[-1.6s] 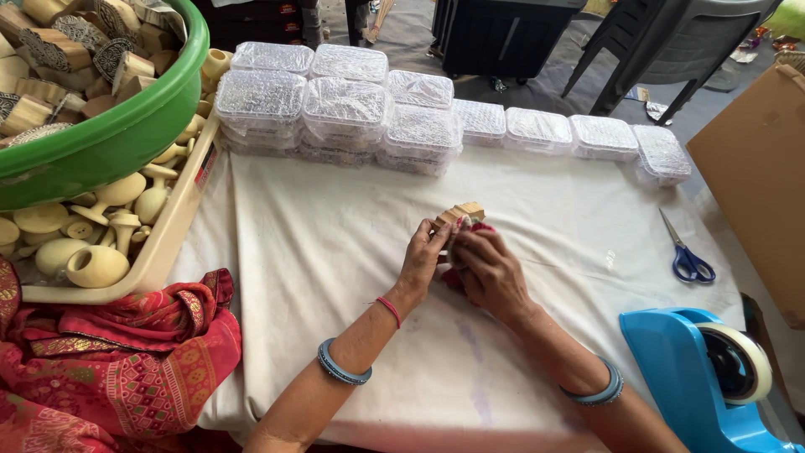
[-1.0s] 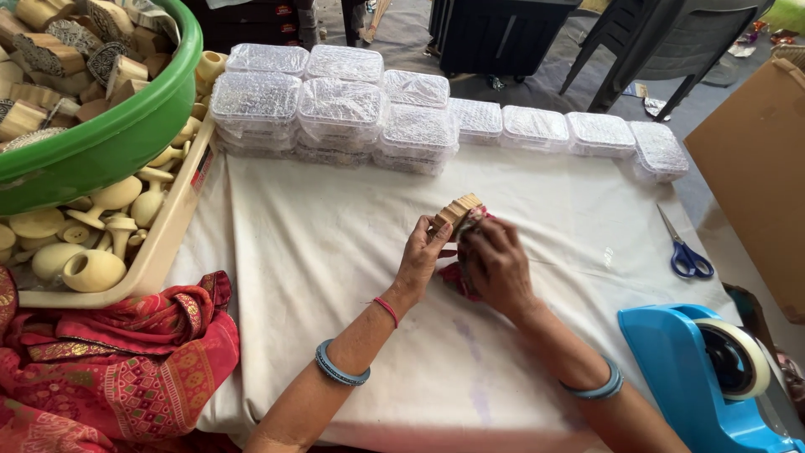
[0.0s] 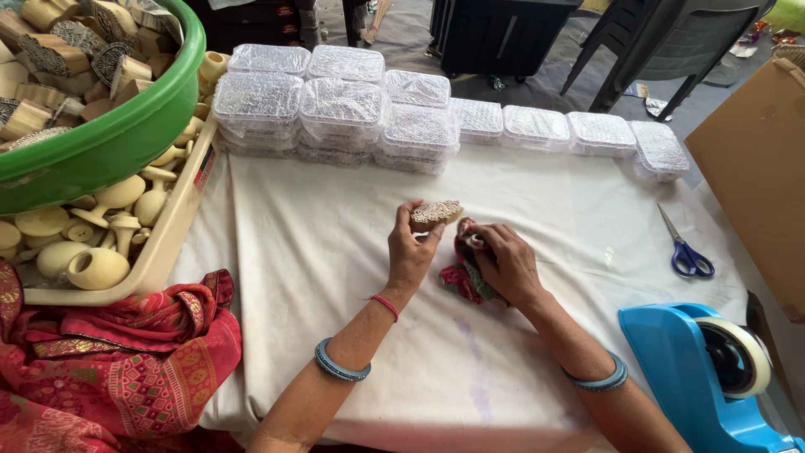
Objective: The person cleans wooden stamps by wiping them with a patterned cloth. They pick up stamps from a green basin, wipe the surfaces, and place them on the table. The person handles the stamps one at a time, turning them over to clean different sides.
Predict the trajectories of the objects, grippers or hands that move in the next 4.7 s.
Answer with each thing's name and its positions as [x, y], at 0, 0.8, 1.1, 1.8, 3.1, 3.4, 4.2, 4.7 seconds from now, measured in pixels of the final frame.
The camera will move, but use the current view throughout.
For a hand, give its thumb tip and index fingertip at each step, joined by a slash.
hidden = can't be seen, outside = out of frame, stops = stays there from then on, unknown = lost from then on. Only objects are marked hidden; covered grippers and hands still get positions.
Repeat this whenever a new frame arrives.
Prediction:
oval carved wooden stamp: [435, 215] [448, 241] [453, 239] [414, 204] [549, 238] [550, 248] stops
red patterned wiping cloth: [467, 268] [472, 256] [485, 251] [448, 281] [456, 269] [456, 266] [467, 276] [473, 278]
left hand: [441, 224]/[426, 203] [458, 248]/[452, 225] [456, 250]/[447, 226] [422, 211]/[413, 197] [565, 256]/[541, 239] [564, 247]/[539, 243] [185, 125]/[168, 123] outside
right hand: [474, 251]/[472, 224] [479, 268]/[464, 239] [486, 256]/[475, 228] [455, 295]/[442, 273] [456, 291]/[452, 267] [459, 298]/[452, 270] [467, 280]/[458, 256] [473, 282]/[465, 257]

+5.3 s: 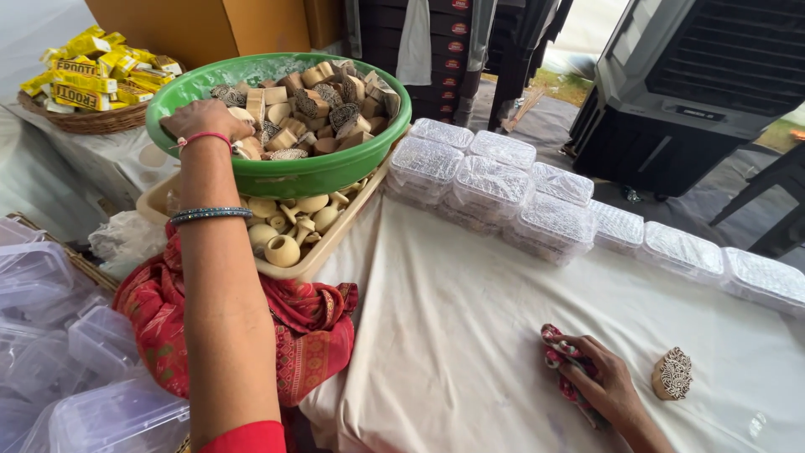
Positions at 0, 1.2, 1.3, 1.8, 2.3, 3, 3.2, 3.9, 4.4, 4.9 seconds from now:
owl-pattern wooden stamp: [240, 120] [483, 237] [518, 301] [563, 333] [553, 328] [545, 329] [549, 332] [550, 332] [549, 330] [558, 334]
red patterned wiping cloth: [565, 362] [567, 340] [596, 337] [614, 336] [568, 348] [561, 349] [561, 336] [565, 334] [561, 336] [601, 365]
left hand: [256, 133]/[218, 118] [491, 233]/[479, 210] [531, 295]/[524, 272] [564, 350]/[569, 310] [556, 359]/[561, 284] [544, 353]/[555, 284] [552, 364]/[554, 286] [557, 368]/[553, 284] [551, 353]/[553, 284] [557, 366]/[558, 287]
right hand: [565, 364]/[560, 339] [564, 354]/[562, 331] [588, 336]/[589, 318] [613, 321]/[623, 305] [579, 353]/[571, 328] [567, 361]/[553, 335] [568, 343]/[557, 314] [576, 341]/[564, 317] [564, 338]/[554, 315] [597, 353]/[584, 335]

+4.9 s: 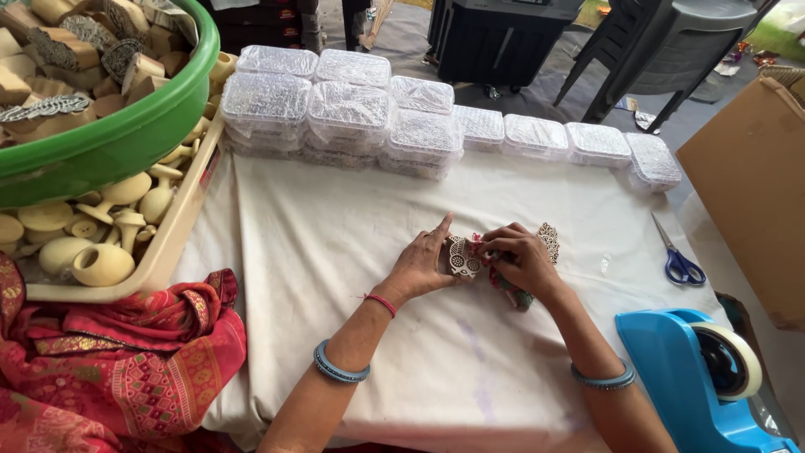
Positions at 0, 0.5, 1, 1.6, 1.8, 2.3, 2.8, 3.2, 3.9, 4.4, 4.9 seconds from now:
owl-pattern wooden stamp: [459, 257] [459, 255] [452, 254] [470, 247] [473, 240] [473, 252] [460, 230] [454, 225] [457, 226] [450, 246] [442, 239]
red patterned wiping cloth: [501, 273] [493, 272] [480, 269] [500, 247] [495, 251] [499, 260] [487, 256] [475, 269] [481, 276] [482, 255] [459, 266]
left hand: [465, 286]/[449, 212] [465, 285]/[452, 210] [450, 280]/[450, 210] [468, 276]/[467, 203] [474, 272]/[461, 196] [475, 284]/[470, 207] [467, 256]/[451, 201] [465, 250]/[444, 204] [463, 238]/[450, 204] [441, 224]/[451, 228] [424, 223]/[444, 226]
right hand: [495, 263]/[481, 251] [486, 261]/[471, 246] [474, 265]/[463, 251] [500, 239]/[492, 220] [497, 236]/[491, 218] [488, 246]/[484, 232] [487, 247]/[481, 219] [465, 255]/[473, 219] [471, 249]/[472, 244] [479, 248]/[486, 223] [463, 274]/[454, 248]

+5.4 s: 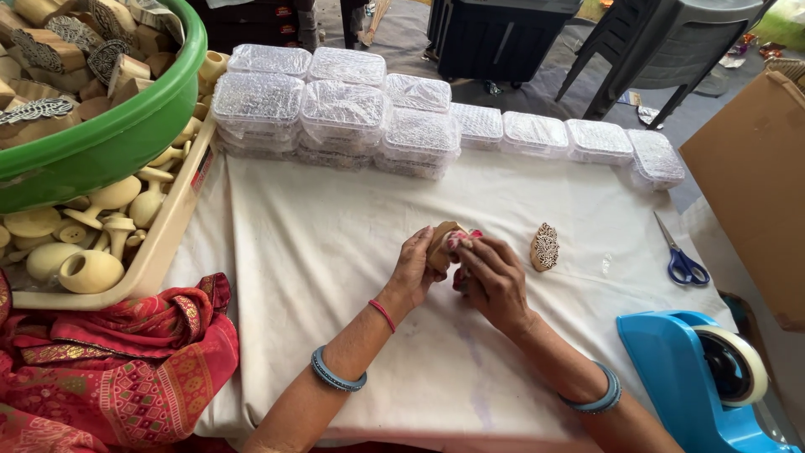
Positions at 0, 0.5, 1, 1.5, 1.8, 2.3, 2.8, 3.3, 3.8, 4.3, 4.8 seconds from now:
owl-pattern wooden stamp: [443, 245] [433, 246] [447, 264] [429, 252] [445, 265] [435, 259] [453, 248] [440, 238] [448, 246] stops
red patterned wiping cloth: [464, 264] [468, 279] [463, 262] [456, 266] [461, 263] [462, 271] [470, 263] [437, 277] [467, 263] [440, 285] [470, 263]
left hand: [430, 226]/[445, 234] [416, 220]/[436, 223] [438, 228]/[456, 233] [416, 220]/[432, 224] [436, 227]/[450, 223] [424, 223]/[437, 219] [446, 226]/[462, 244] [425, 219]/[444, 227] [438, 223]/[451, 238] [435, 222]/[451, 229] [433, 226]/[454, 239]
right hand: [462, 271]/[456, 246] [467, 286]/[457, 261] [471, 275]/[456, 237] [461, 281]/[449, 255] [467, 274]/[455, 244] [470, 285]/[460, 250] [470, 255]/[475, 226] [444, 301]/[431, 278] [477, 261]/[471, 234] [443, 295]/[434, 269] [475, 257]/[476, 234]

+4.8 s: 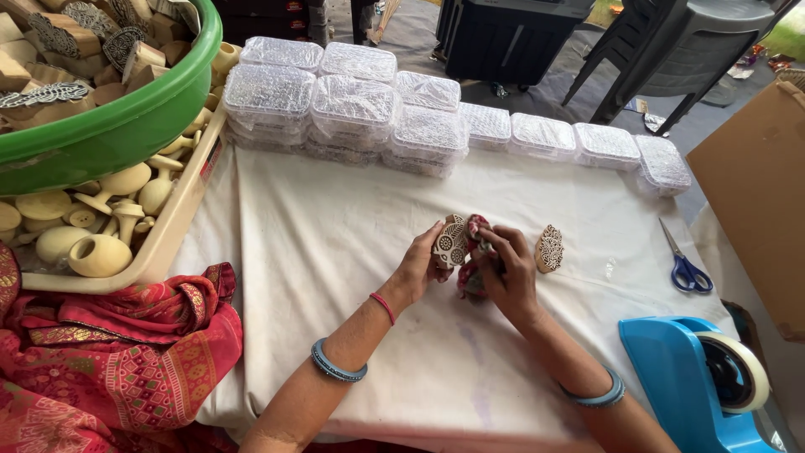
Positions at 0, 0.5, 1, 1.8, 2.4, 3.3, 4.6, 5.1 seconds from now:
owl-pattern wooden stamp: [452, 240] [456, 241] [461, 241] [440, 235] [460, 262] [448, 239] [442, 226] [446, 232]
red patterned wiping cloth: [475, 260] [451, 273] [452, 274] [468, 270] [487, 273] [470, 267] [462, 278] [474, 273]
left hand: [439, 223]/[459, 236] [440, 222]/[462, 233] [446, 223]/[462, 244] [426, 212]/[451, 222] [462, 233]/[473, 252] [438, 223]/[445, 226] [428, 218]/[437, 219] [431, 222]/[440, 222]
right hand: [480, 255]/[482, 232] [459, 282]/[452, 260] [465, 281]/[457, 255] [469, 276]/[465, 253] [486, 248]/[476, 235] [457, 265]/[473, 241] [467, 264]/[467, 252] [473, 258]/[477, 248]

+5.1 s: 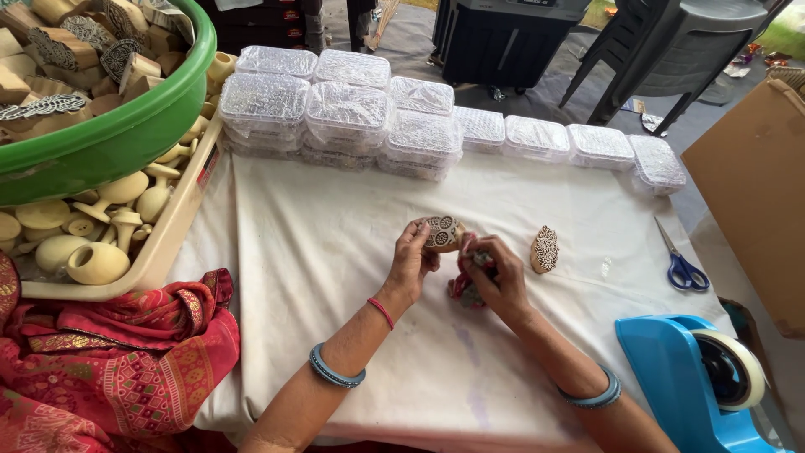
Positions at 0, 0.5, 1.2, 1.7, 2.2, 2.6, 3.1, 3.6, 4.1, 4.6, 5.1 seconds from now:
owl-pattern wooden stamp: [441, 234] [458, 258] [441, 240] [456, 238] [452, 235] [456, 234] [451, 265] [449, 263] [446, 261] [453, 267] [453, 267]
red patterned wiping cloth: [469, 274] [481, 272] [473, 270] [481, 268] [454, 279] [469, 275] [494, 262] [487, 265] [487, 245] [459, 285] [467, 283]
left hand: [427, 224]/[436, 225] [449, 233]/[460, 237] [428, 222]/[441, 224] [445, 233]/[443, 233] [441, 230]/[437, 233] [441, 232]/[443, 228] [445, 239]/[449, 240] [464, 284]/[438, 226] [455, 290]/[443, 212] [458, 296]/[453, 213] [460, 300]/[455, 217]
right hand: [469, 260]/[472, 249] [486, 245]/[479, 235] [475, 254]/[477, 241] [477, 249]/[490, 240] [463, 283]/[455, 258] [473, 264]/[471, 245] [495, 242]/[498, 229] [497, 242]/[496, 227] [481, 262]/[478, 237] [464, 295]/[458, 275] [471, 286]/[458, 265]

